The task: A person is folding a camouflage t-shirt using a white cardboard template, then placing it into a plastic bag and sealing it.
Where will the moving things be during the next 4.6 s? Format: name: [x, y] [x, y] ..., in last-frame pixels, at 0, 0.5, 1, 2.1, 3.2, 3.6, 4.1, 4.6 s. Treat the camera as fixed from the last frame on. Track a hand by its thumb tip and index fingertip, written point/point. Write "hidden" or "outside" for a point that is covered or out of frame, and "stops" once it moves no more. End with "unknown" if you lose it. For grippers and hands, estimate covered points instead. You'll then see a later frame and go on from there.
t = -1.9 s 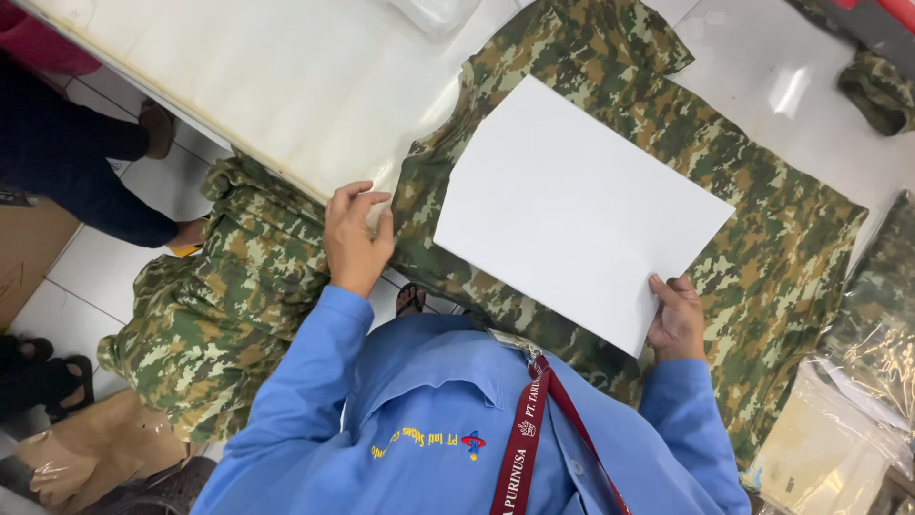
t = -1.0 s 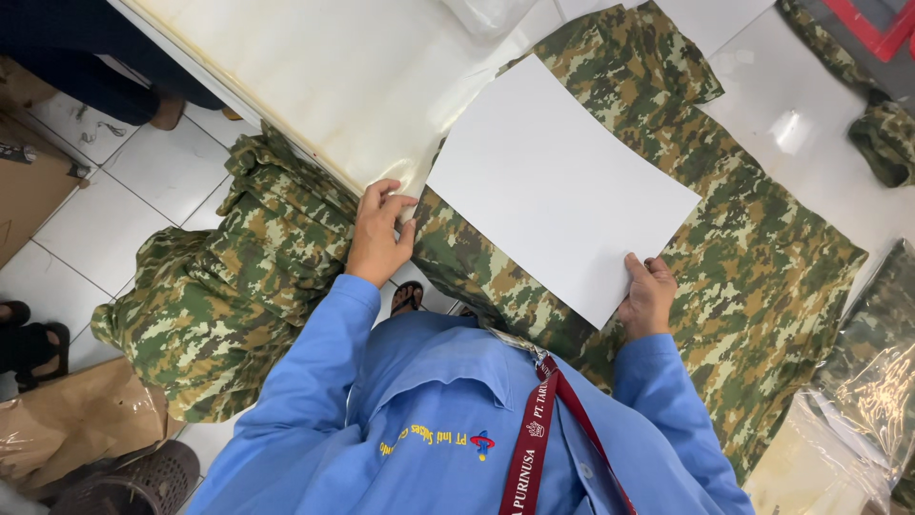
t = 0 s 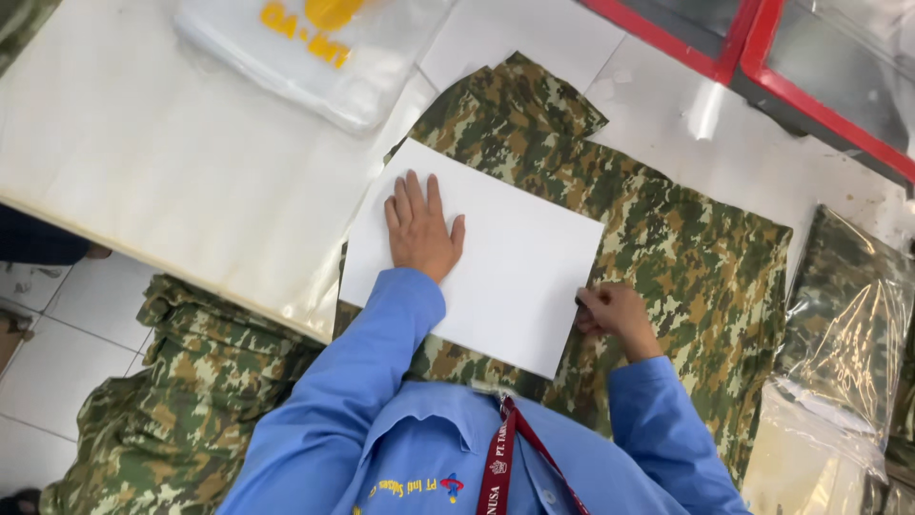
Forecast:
camouflage t-shirt: [622, 265] [590, 272] [605, 280] [598, 329] [597, 317] [587, 325] [576, 337] [566, 329]
white cardboard template: [479, 257] [385, 192] stops
left hand: [461, 226]/[433, 189] [462, 216]/[434, 176] [413, 234]/[414, 190] [451, 236]/[455, 243] [428, 253]/[454, 244] [412, 248]/[426, 238] [329, 351]/[253, 343] [380, 436]/[384, 423]
right hand: [577, 299]/[584, 316] [533, 111]/[553, 86] [495, 276]/[494, 276] [802, 363]/[801, 360] [500, 319]/[495, 272] [523, 350]/[526, 350] outside outside

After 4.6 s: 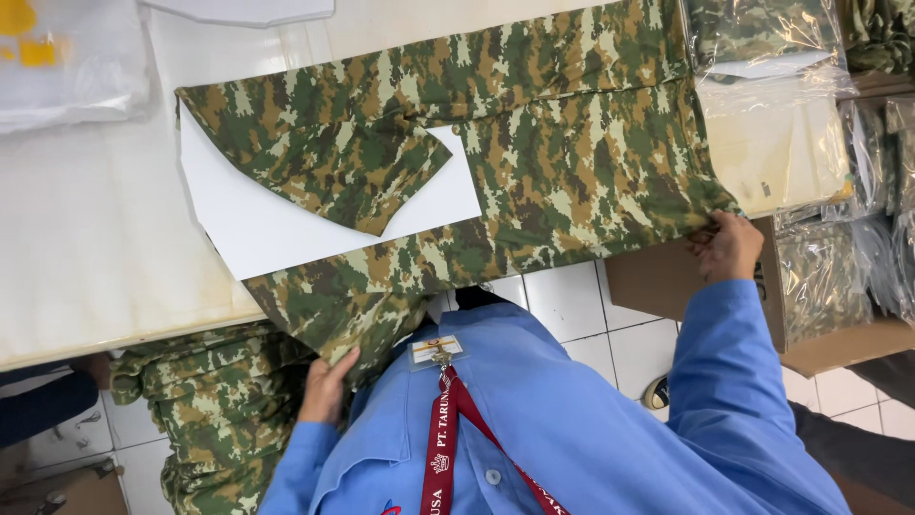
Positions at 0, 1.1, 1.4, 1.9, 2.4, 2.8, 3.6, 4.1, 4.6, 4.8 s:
camouflage t-shirt: [479, 164] [478, 120] [477, 110] [479, 110] [480, 116] [480, 117] [467, 114] [445, 93] [391, 101] [383, 100]
left hand: [362, 359]/[365, 348] [277, 182]/[240, 147] [296, 195]/[246, 143] [266, 192]/[214, 140] [248, 193]/[189, 180] [249, 199]/[255, 188] [251, 193]/[207, 175] [253, 191]/[176, 175] [248, 198]/[153, 178] [249, 195]/[150, 178]
right hand: [715, 221]/[714, 224] [383, 83]/[364, 73] [317, 135]/[304, 120] [278, 165]/[260, 161] [268, 171]/[266, 167] [262, 167]/[270, 167] outside outside [237, 172]/[225, 171] [232, 168]/[228, 167]

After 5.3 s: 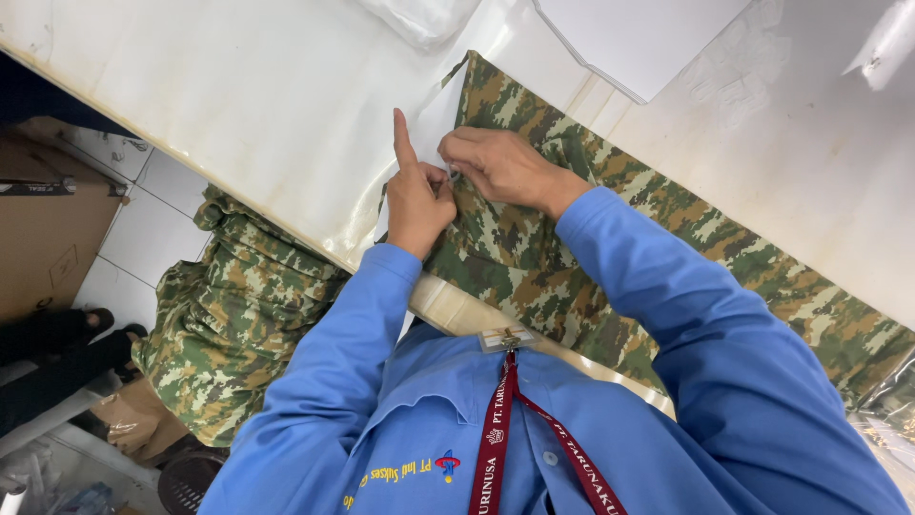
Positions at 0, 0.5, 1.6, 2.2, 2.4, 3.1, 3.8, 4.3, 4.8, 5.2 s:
camouflage t-shirt: [643, 243] [648, 257] [664, 292] [659, 293] [661, 288] [670, 323] [700, 418] [590, 284] [591, 282] [731, 377]
small clear plastic clip: [452, 172] [453, 175] [468, 181] [468, 181] [468, 181] [468, 181] hidden hidden hidden hidden
left hand: [444, 195]/[393, 123] [444, 195]/[396, 125] [430, 198]/[421, 134] [573, 274]/[616, 247] [639, 327]/[685, 303] [630, 330]/[659, 328] [497, 203]/[522, 200] [418, 177]/[469, 181] [464, 228]/[469, 172] [563, 477]/[601, 459]
right hand: [451, 172]/[457, 176] [454, 175]/[452, 174] [526, 226]/[508, 195] [832, 394]/[857, 421] [808, 384]/[834, 408] [876, 470]/[898, 447] [724, 394]/[833, 339] [432, 258]/[460, 184] [559, 382]/[600, 352] [836, 416]/[861, 399]

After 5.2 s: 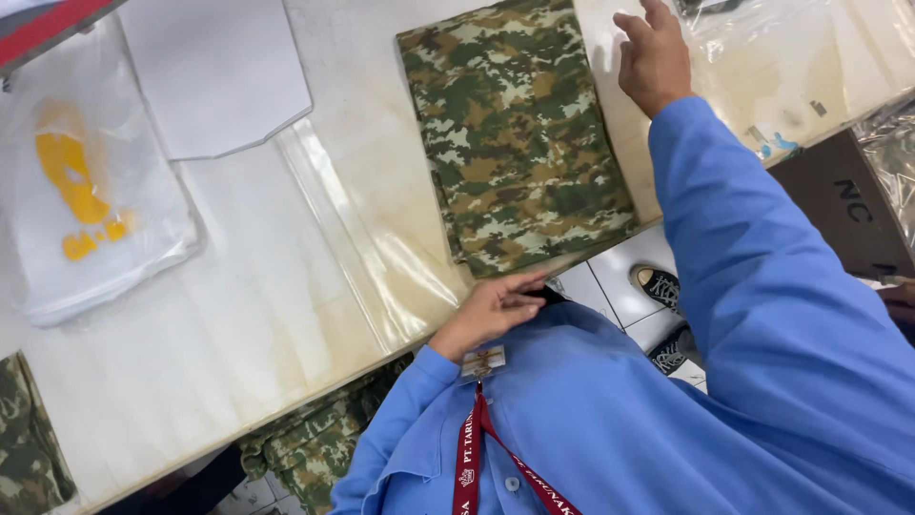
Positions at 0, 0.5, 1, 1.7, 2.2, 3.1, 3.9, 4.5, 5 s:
white cardboard template: hidden hidden hidden hidden [511, 255] [541, 254] [574, 239] [566, 240] [562, 239]
left hand: [539, 321]/[548, 279] [494, 243]/[456, 216] [480, 260]/[452, 225] [492, 266]/[455, 219] [479, 266]/[465, 215] [527, 257]/[522, 236] [527, 252]/[526, 234] [509, 265]/[515, 261] [491, 264]/[494, 264]
right hand: [630, 47]/[618, 21] [611, 188]/[622, 178] [625, 187]/[634, 151] [512, 263]/[503, 240] [511, 240]/[516, 239] [635, 231]/[611, 205] [625, 200]/[623, 208] [641, 206]/[638, 209] [644, 218]/[653, 205]

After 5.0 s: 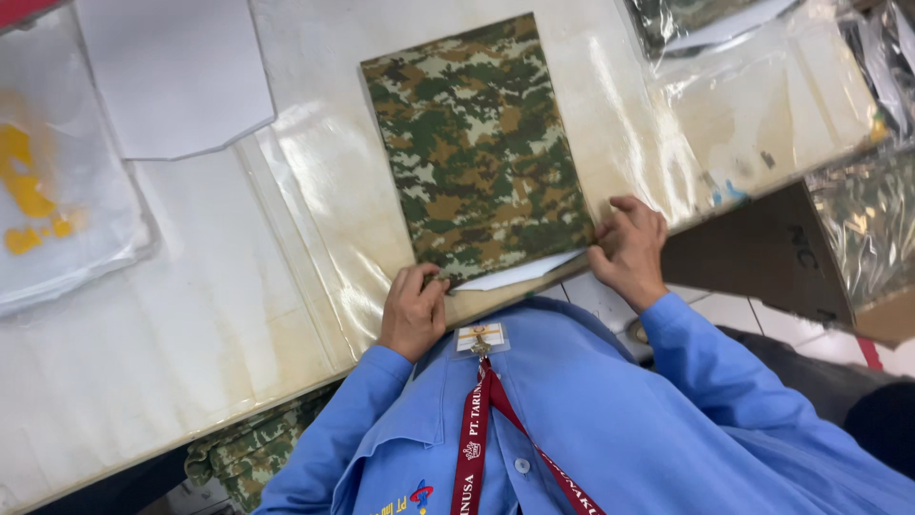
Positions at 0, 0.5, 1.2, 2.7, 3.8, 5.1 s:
white cardboard template: [518, 272] [489, 286] hidden hidden [512, 275] [512, 275]
clear plastic bag with yellow emblem: hidden hidden outside [193, 350] [428, 239] [422, 277]
left hand: [443, 294]/[447, 293] [435, 326]/[439, 305] [12, 262]/outside [274, 331]/[251, 309] [339, 291]/[320, 292] [352, 298]/[347, 300]
right hand: [597, 258]/[606, 246] [408, 233]/[391, 188] [277, 272]/[256, 227] [294, 257]/[278, 237] [468, 182]/[449, 139] [353, 327]/[374, 324]

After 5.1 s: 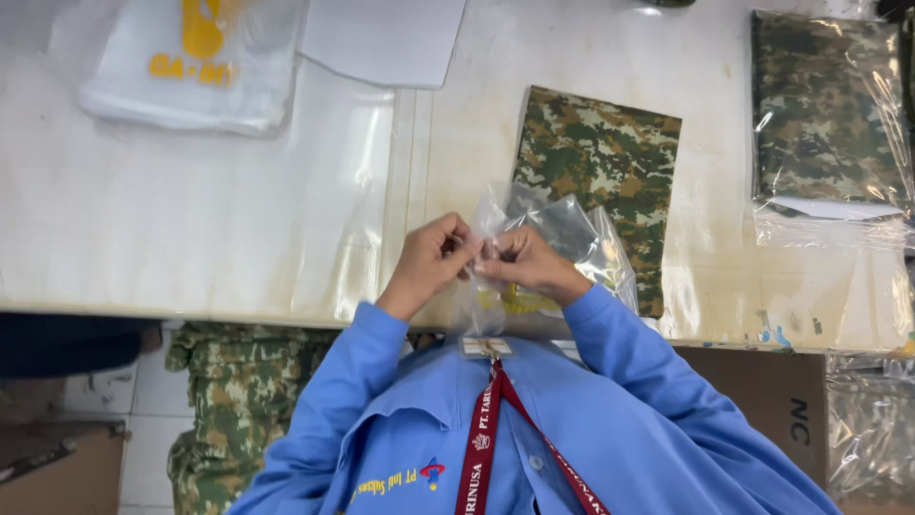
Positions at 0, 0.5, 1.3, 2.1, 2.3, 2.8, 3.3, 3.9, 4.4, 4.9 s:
clear plastic bag with yellow emblem: [550, 265] [563, 261] [706, 156] [611, 157] [617, 148] [625, 151] [623, 140] [633, 76] outside [617, 11]
left hand: [477, 254]/[471, 254] [496, 247]/[483, 270] [660, 208]/[657, 230] [602, 274]/[584, 234] [591, 251]/[554, 190] [581, 270]/[569, 208] [579, 252]/[545, 184] [587, 209]/[583, 136] [571, 143]/[583, 72] [568, 170]/[571, 110]
right hand: [468, 278]/[486, 284] [511, 272]/[527, 297] [658, 172]/[660, 137] [595, 242]/[592, 238] [603, 256]/[631, 206] [623, 241]/[668, 220] [611, 270]/[636, 220] [632, 211]/[677, 155] [613, 101]/[656, 49] [620, 136]/[648, 75]

